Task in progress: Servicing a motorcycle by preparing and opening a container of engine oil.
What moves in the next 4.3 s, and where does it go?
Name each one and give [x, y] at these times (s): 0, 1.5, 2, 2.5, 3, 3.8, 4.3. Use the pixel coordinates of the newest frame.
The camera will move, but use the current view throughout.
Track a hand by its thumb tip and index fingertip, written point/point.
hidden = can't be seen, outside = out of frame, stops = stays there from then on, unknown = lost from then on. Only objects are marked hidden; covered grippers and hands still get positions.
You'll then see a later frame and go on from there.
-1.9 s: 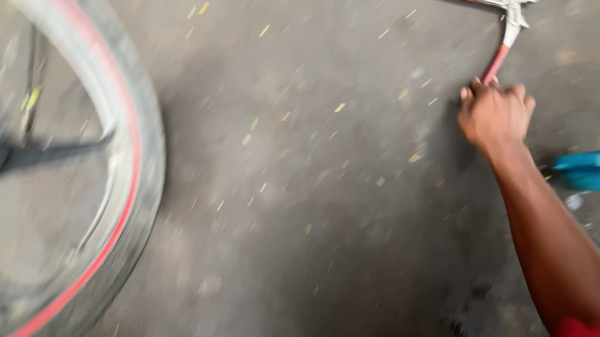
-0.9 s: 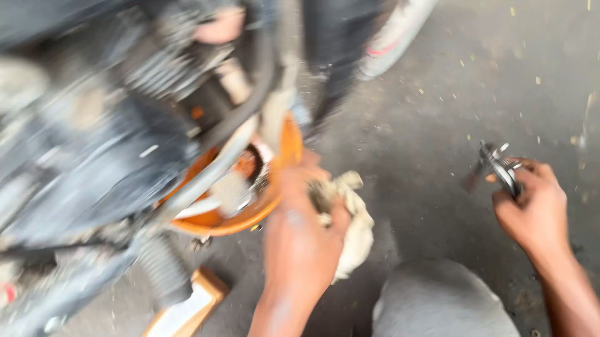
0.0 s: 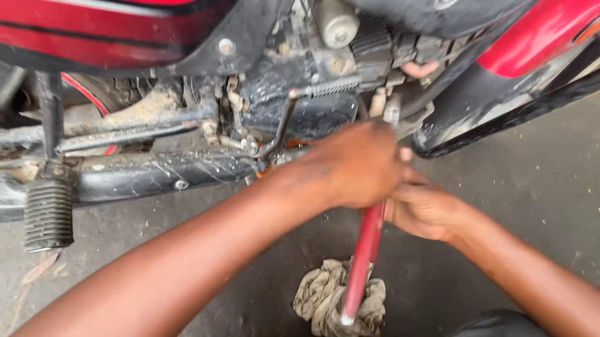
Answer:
red-handled pliers: [373, 215] [285, 126] [412, 122] [453, 127] [479, 130] [496, 104] [419, 98]
dirty beige rag: [337, 300] [413, 282] [384, 188] [335, 165] [326, 177] [414, 108] [372, 205]
kick-start lever with ribbed rubber grip: [333, 88] [290, 144] [300, 150] stops
left hand: [404, 163]/[377, 159] [434, 240]/[423, 234] [349, 131]/[330, 115] [338, 124]/[335, 84] [342, 161]/[344, 155] [411, 101]/[417, 65] [437, 314]/[451, 304]
right hand: [378, 177]/[361, 181] [302, 160]/[292, 118] [366, 167]/[328, 105] unknown

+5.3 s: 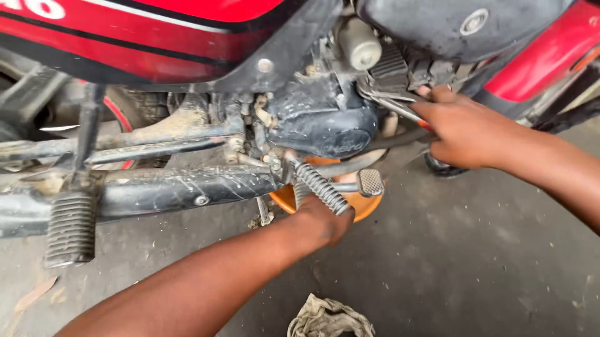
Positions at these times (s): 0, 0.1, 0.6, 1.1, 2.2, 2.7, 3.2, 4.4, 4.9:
red-handled pliers: [412, 112] [452, 116] [428, 112] [370, 141] [406, 249] [388, 282] stops
black oil dipstick cap: [364, 86] hidden hidden hidden hidden hidden hidden [373, 58] [376, 55]
left hand: [353, 206]/[347, 197] [330, 220]/[335, 212] [320, 221]/[325, 217] [328, 214]/[333, 206] [353, 151]/[364, 135] unknown
right hand: [445, 145]/[420, 102] [451, 147]/[418, 116] [439, 132]/[416, 120] [383, 124]/[350, 113] [419, 262]/[404, 258] [357, 268]/[348, 256] [362, 244]/[352, 233] [376, 53]/[378, 51] [369, 53]/[394, 33]

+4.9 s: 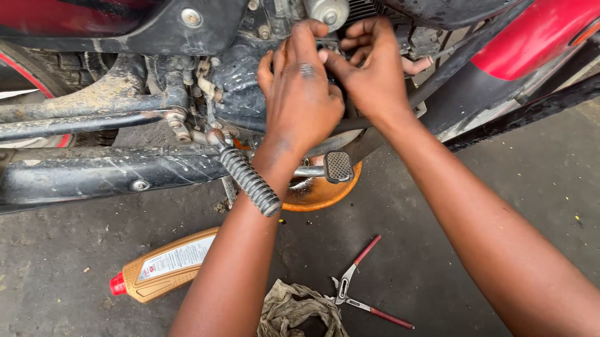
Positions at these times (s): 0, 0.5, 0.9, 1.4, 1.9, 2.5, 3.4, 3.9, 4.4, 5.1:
gold oil bottle with red cap: [171, 265] [171, 265] [171, 265] [171, 265] [171, 265] [171, 265] [171, 265] [171, 265] [168, 250] [314, 236]
black oil dipstick cap: [333, 54] [334, 60] [331, 51] [325, 50] [320, 45] [330, 46] [396, 178] [419, 223] [372, 271] [372, 271]
left hand: [323, 78]/[317, 26] [324, 77]/[306, 18] [320, 70]/[300, 14] [315, 71]/[289, 16] [312, 72]/[294, 14] [312, 69]/[296, 13] [321, 86]/[306, 39] [276, 233]/[266, 226] [129, 239]/[99, 275] [317, 232]/[288, 211]
right hand: [326, 52]/[350, 31] [328, 60]/[352, 20] [326, 60]/[352, 17] [326, 58]/[346, 28] [315, 52]/[345, 8] [326, 54]/[352, 12] unknown

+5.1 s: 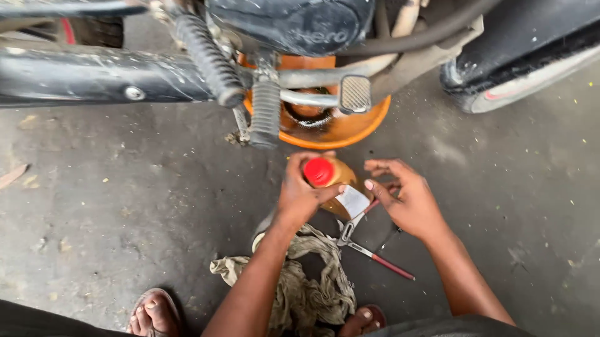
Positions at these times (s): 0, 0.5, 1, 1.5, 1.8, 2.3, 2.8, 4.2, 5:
red-handled pliers: [362, 240] [362, 240] [362, 240] [362, 240] [362, 240] [362, 240] [361, 235] [431, 214] [418, 234]
gold oil bottle with red cap: [336, 187] [371, 228] [367, 248] [363, 227] [375, 237] [370, 223] [356, 193] [355, 199] [348, 206]
left hand: [340, 184]/[310, 160] [379, 173]/[369, 159] [348, 146]/[366, 164] [330, 140]/[344, 149] [361, 151]/[373, 160] [394, 210]/[367, 165] [364, 202]/[357, 156] [369, 200]/[357, 169] [365, 207]/[358, 169]
right hand: [370, 187]/[369, 169] [383, 197]/[368, 188] [380, 187]/[344, 204] [356, 236]/[360, 201] [393, 222]/[368, 207] [388, 212]/[375, 199] [369, 269]/[366, 249] [419, 224]/[430, 207] [409, 247]/[404, 227]

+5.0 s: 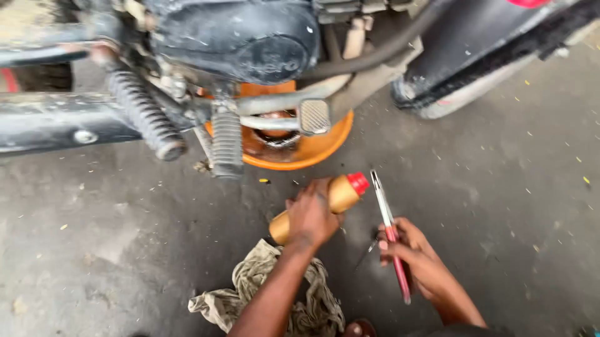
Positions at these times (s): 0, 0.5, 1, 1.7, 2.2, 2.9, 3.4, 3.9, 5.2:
red-handled pliers: [390, 229] [502, 216] [436, 235] [378, 235] [369, 249] hidden hidden hidden hidden
gold oil bottle with red cap: [319, 208] [326, 196] [346, 205] [342, 188] [350, 217] [376, 256] [377, 262] [372, 259] [391, 244]
left hand: [341, 207]/[331, 171] [349, 205]/[335, 169] [345, 203]/[334, 171] [343, 209]/[341, 161] [369, 221]/[354, 175] [354, 246]/[394, 200] [345, 262]/[391, 209] [345, 258]/[390, 204] [416, 252]/[403, 184]
right hand: [384, 243]/[378, 223] [452, 219]/[478, 201] [412, 268]/[411, 260] [364, 248]/[375, 242] [357, 255]/[359, 246] [355, 274]/[348, 264] [352, 266]/[346, 261] [358, 250]/[354, 242] [416, 198]/[427, 183]

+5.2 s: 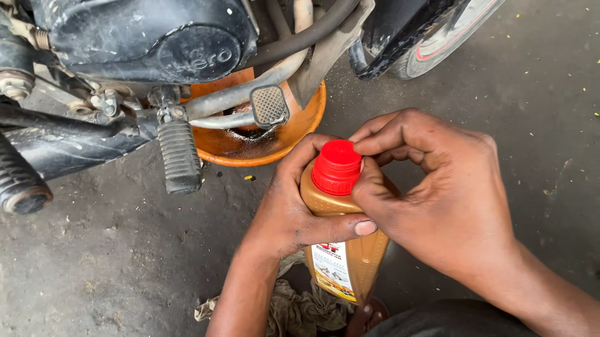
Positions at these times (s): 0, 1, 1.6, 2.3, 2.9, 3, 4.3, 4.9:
gold oil bottle with red cap: [343, 225] [336, 215] [340, 218] [340, 221] [345, 219] [342, 220] [322, 274] [336, 258]
left hand: [370, 228]/[352, 155] [363, 213]/[341, 147] [375, 221]/[342, 159] [370, 222]/[343, 159] [372, 221]/[341, 157] [368, 222]/[339, 157] [361, 273]/[339, 175] [390, 242]/[336, 155]
right hand: [360, 170]/[366, 151] [354, 161]/[349, 141] [362, 161]/[350, 150] [357, 171]/[345, 148] [374, 159]/[357, 146] [371, 162]/[353, 146] [343, 208]/[361, 197] [349, 185]/[372, 192]

